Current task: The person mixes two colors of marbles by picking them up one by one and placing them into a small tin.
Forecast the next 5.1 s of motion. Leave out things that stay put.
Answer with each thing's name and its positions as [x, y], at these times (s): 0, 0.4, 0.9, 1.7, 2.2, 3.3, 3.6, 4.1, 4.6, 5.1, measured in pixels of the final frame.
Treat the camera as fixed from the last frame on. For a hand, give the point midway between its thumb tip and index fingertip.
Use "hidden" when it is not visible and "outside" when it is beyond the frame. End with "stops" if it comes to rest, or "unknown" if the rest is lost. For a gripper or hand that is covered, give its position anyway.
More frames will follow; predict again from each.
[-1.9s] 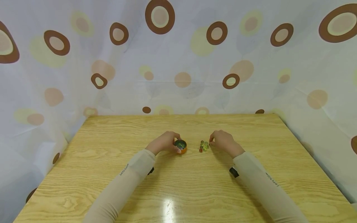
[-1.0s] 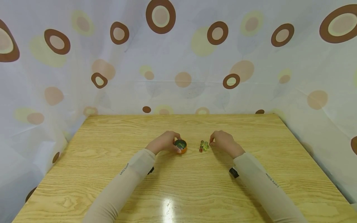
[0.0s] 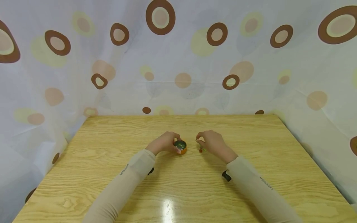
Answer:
yellow-green glass marble: [197, 141] [192, 142] [186, 143] [181, 143] hidden hidden hidden hidden hidden hidden
right hand: [200, 140] [195, 142] [190, 143] [185, 144] [188, 142] [202, 138] [205, 138] [209, 140] stops

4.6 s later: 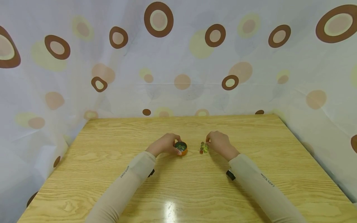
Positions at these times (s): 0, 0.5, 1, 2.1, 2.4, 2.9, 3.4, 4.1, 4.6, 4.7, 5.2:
yellow-green glass marble: [206, 144] [206, 143] [206, 143] [200, 139] [195, 139] [188, 141] [183, 143] hidden hidden hidden hidden
right hand: [209, 142] [209, 142] [209, 142] [203, 139] [198, 139] [191, 141] [187, 144] [187, 143] [195, 139] [197, 138] [204, 138]

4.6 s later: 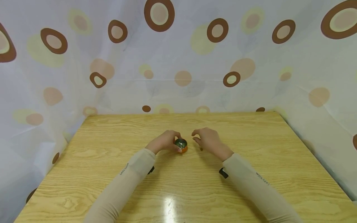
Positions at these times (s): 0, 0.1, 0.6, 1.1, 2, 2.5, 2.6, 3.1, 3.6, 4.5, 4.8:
reddish-brown glass marble: [203, 141] [203, 141] [203, 141] [203, 141] [203, 140] [203, 140] [203, 139] [203, 138] [194, 137] [187, 141] [186, 143]
right hand: [196, 137] [198, 136] [204, 135] [206, 137] [206, 139] [205, 139] [205, 139] [205, 137] [197, 137] [191, 141] [190, 143]

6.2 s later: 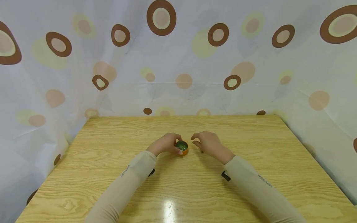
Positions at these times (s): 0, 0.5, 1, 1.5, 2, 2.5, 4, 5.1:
green glass marble: [203, 146] [203, 146] [203, 146] [203, 146] [203, 145] [203, 145] [198, 142] [191, 141]
right hand: [196, 140] [200, 140] [205, 141] [207, 143] [206, 144] [206, 143] [201, 142] [194, 140]

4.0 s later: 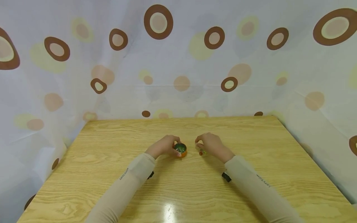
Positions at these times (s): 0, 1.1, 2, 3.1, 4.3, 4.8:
green glass marble: [196, 144] [189, 142] [184, 146] hidden hidden hidden
right hand: [199, 143] [193, 142] [187, 146] [199, 144] [210, 148] [210, 148]

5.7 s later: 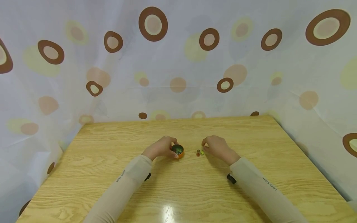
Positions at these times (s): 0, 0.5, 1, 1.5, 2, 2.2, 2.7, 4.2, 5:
yellow glass marble: [202, 147] [200, 145] [195, 144] [190, 144] [186, 145] [184, 146] [182, 147] hidden hidden
right hand: [206, 146] [203, 144] [198, 143] [193, 144] [190, 145] [188, 146] [185, 147] [198, 144] [204, 149]

